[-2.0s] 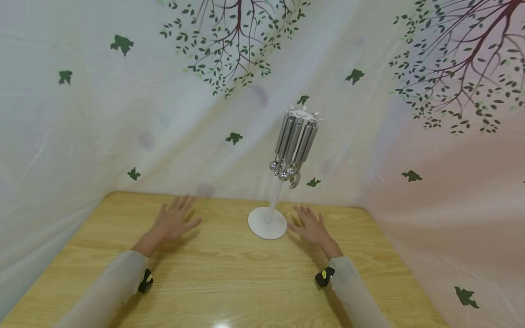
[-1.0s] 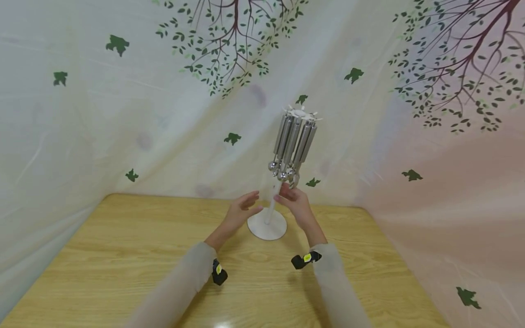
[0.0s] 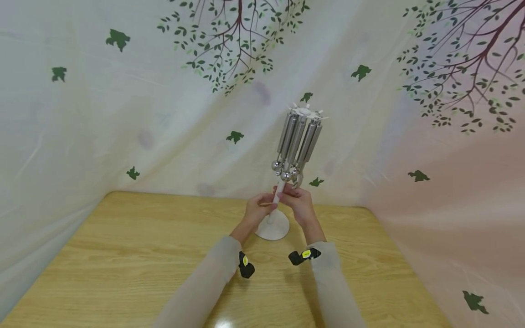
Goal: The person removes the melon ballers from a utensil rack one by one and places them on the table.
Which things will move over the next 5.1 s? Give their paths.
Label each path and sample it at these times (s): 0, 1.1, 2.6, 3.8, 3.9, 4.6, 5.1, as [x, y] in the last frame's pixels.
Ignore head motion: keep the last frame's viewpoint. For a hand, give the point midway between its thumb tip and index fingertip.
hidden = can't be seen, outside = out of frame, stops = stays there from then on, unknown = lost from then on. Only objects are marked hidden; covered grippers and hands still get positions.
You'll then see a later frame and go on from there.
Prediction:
white utensil rack: [284, 179] [253, 182] [241, 183] stops
left hand: [277, 200] [247, 208] [239, 206] stops
right hand: [279, 190] [249, 197] [242, 200] [271, 156] stops

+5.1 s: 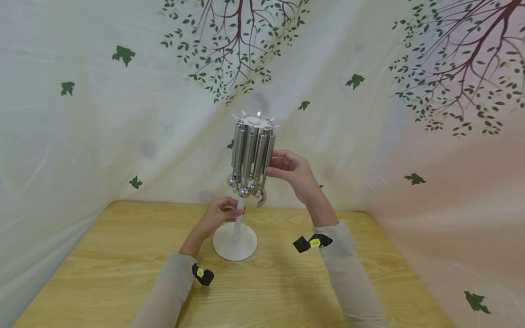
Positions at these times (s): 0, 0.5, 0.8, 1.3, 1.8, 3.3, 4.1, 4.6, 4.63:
large steel melon baller: [267, 165] [265, 163] [265, 162] [270, 160] [279, 168] [279, 225] [276, 230] [274, 234] [274, 234]
right hand: [268, 163] [265, 162] [265, 160] [271, 155] [282, 162] [280, 215] [276, 219] [273, 224] [273, 224]

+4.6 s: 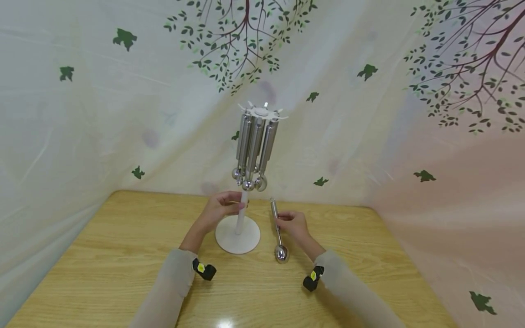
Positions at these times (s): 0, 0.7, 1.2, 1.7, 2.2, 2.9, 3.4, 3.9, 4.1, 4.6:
right hand: [277, 218] [274, 223] [273, 223] [272, 223] [273, 215] [283, 155] [274, 142] [270, 139] stops

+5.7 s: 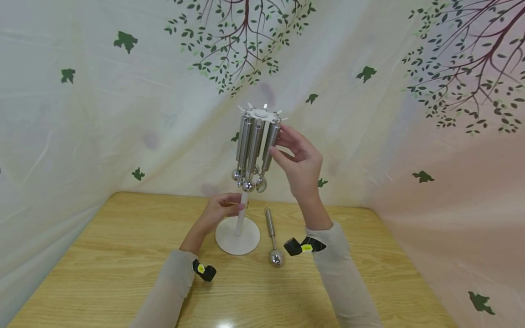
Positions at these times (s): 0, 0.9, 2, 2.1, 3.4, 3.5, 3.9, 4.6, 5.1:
small steel melon baller: [269, 155] [287, 171] [294, 217] [293, 221] [285, 231] stops
right hand: [276, 138] [293, 157] [297, 201] [295, 205] [285, 214] [285, 214] [284, 216] stops

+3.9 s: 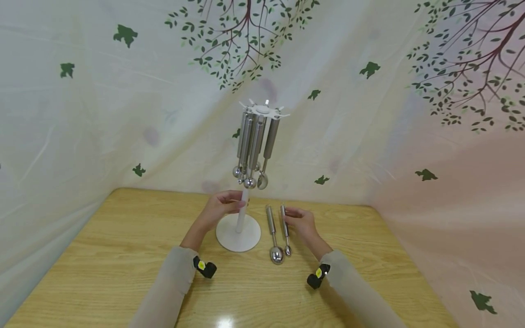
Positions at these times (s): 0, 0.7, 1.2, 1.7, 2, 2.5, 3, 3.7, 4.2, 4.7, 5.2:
right hand: [285, 213] [283, 215] [282, 216] [282, 215] [281, 216] [281, 217] [282, 215] [279, 191] [280, 168] [269, 157] [263, 154]

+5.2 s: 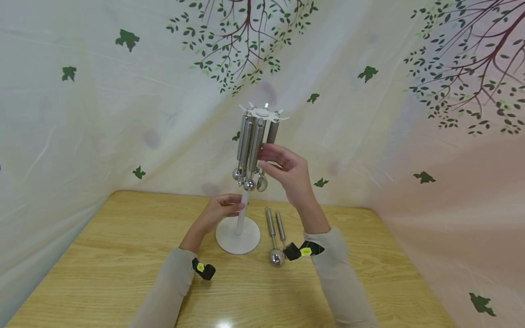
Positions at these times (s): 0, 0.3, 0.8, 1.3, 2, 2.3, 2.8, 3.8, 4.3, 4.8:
medium steel melon baller: [255, 156] [254, 156] [254, 157] [255, 157] [255, 157] [255, 157] [256, 156] [261, 159] [271, 173] [286, 188]
right hand: [262, 156] [259, 156] [256, 155] [256, 155] [256, 156] [256, 156] [257, 153] [262, 157] [272, 170] [286, 184]

